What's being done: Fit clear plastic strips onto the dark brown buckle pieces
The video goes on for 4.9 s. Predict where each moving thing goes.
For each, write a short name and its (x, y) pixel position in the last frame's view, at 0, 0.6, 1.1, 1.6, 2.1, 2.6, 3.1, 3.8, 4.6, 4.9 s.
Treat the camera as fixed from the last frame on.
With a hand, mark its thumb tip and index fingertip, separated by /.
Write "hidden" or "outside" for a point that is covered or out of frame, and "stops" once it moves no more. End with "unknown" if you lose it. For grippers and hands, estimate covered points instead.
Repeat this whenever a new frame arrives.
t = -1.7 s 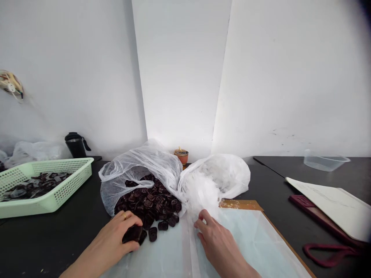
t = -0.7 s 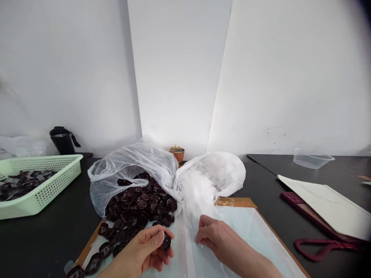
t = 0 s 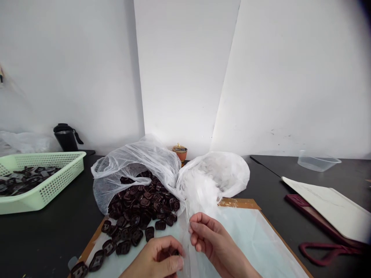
dark brown buckle piece: (173, 254) (169, 256) (170, 242) (170, 239) (176, 246) (178, 248) (176, 245) (177, 247) (172, 244) (174, 246)
clear plastic strip: (190, 226) (189, 233) (188, 230) (181, 241) (182, 243) (182, 244) (180, 244) (180, 245) (174, 246) (174, 247)
left hand: (183, 259)/(184, 260) (185, 259)/(186, 263) (173, 235)/(175, 228) (173, 235)/(170, 228) (177, 238)/(174, 237) (179, 242)/(176, 241) (178, 239)/(176, 239) (177, 245)/(175, 240) (165, 248)/(172, 257) (165, 246)/(174, 255)
right hand: (192, 220)/(192, 225) (192, 218)/(194, 228) (190, 230)/(192, 230) (180, 241)/(182, 239) (182, 244)/(187, 245) (183, 245)/(186, 246) (180, 242)/(180, 243) (182, 244)/(185, 241) (172, 252)/(180, 244) (172, 248)/(182, 244)

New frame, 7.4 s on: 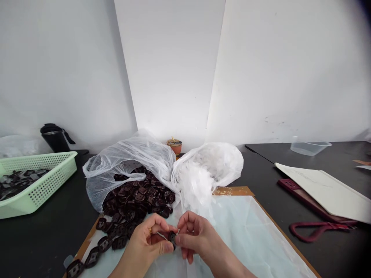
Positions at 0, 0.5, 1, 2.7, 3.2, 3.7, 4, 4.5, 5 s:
bunch of buckles with strips: (93, 256) (93, 256) (93, 256) hidden (61, 259) (55, 250) (51, 244) stops
left hand: (176, 245)/(167, 234) (176, 250)/(171, 237) (173, 232)/(169, 229) (107, 252)/(109, 230) (75, 243)/(81, 235) (84, 229)/(87, 213) (139, 230)/(137, 201) (160, 226)/(152, 194) (158, 223)/(163, 206)

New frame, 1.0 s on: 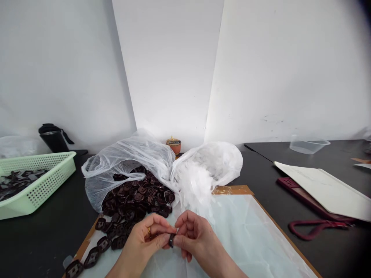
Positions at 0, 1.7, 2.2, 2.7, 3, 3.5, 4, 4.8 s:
bunch of buckles with strips: (92, 257) hidden (61, 259) (54, 250) (50, 245) stops
left hand: (172, 232)/(169, 228) (106, 252)/(109, 230) (74, 243)/(81, 235) (83, 229)/(87, 213) (139, 229)/(137, 200) (160, 225)/(151, 194) (158, 223)/(163, 206) (172, 242)/(177, 244)

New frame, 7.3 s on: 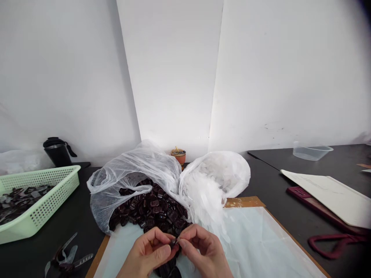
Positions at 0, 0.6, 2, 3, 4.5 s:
clear plastic strip: (177, 242) (176, 245) (173, 246) (174, 246) (179, 249)
left hand: (170, 245)/(167, 246) (173, 254)/(170, 238) (167, 235)/(167, 234) (169, 239)/(168, 240) (175, 244)/(174, 242)
right hand: (179, 238)/(182, 247) (178, 246)/(178, 249) (179, 250)/(177, 257) (180, 252)/(176, 258) (177, 246)/(181, 246)

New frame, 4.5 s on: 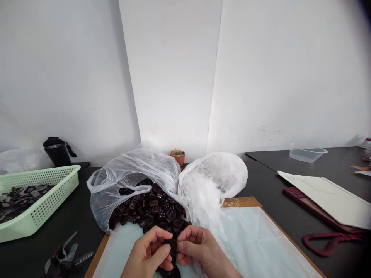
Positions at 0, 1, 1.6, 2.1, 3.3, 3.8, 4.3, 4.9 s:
clear plastic strip: (177, 246) (174, 246) (174, 243) (175, 247) (171, 243) (175, 243) (177, 245) (167, 264)
left hand: (174, 242)/(172, 240) (170, 242)/(167, 234) (173, 238)/(172, 240) (171, 240)/(171, 241) (171, 247)/(174, 235) (173, 244)/(176, 236) (177, 251)/(182, 234) (174, 250)/(181, 238)
right hand: (176, 244)/(180, 244) (173, 241)/(180, 242) (173, 244)/(180, 247) (176, 243)/(174, 243) (174, 244)/(178, 240) (178, 250)/(172, 256) (185, 250)/(182, 259) (184, 244)/(183, 250)

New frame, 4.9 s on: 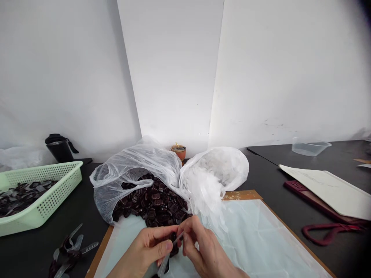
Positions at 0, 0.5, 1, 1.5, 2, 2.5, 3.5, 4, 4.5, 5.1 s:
dark brown buckle piece: (173, 242) (176, 238) (179, 243) (180, 244) (177, 239) (181, 241) (181, 238) (181, 239) (111, 216) (87, 247)
clear plastic strip: (169, 253) (177, 233) (175, 238) (179, 240) (179, 238) (182, 240) (172, 234) (175, 235) (109, 219) (92, 234)
clear plastic strip: hidden hidden hidden hidden hidden hidden hidden hidden (194, 217) (188, 212)
left hand: (176, 240)/(183, 229) (177, 238)/(182, 223) (182, 243)/(184, 235) (182, 245)/(183, 237) (177, 241)/(180, 230) (179, 246)/(182, 232) (167, 220)/(162, 224) (174, 229)/(175, 230) (117, 214)/(119, 218) (163, 230)/(167, 237)
right hand: (185, 234)/(185, 240) (179, 231)/(179, 232) (176, 238)/(175, 234) (178, 241)/(180, 242) (179, 239)/(184, 242) (182, 241)/(185, 243) (183, 243)/(180, 234) (178, 246)/(177, 236) (199, 218)/(195, 221) (193, 212)/(194, 218)

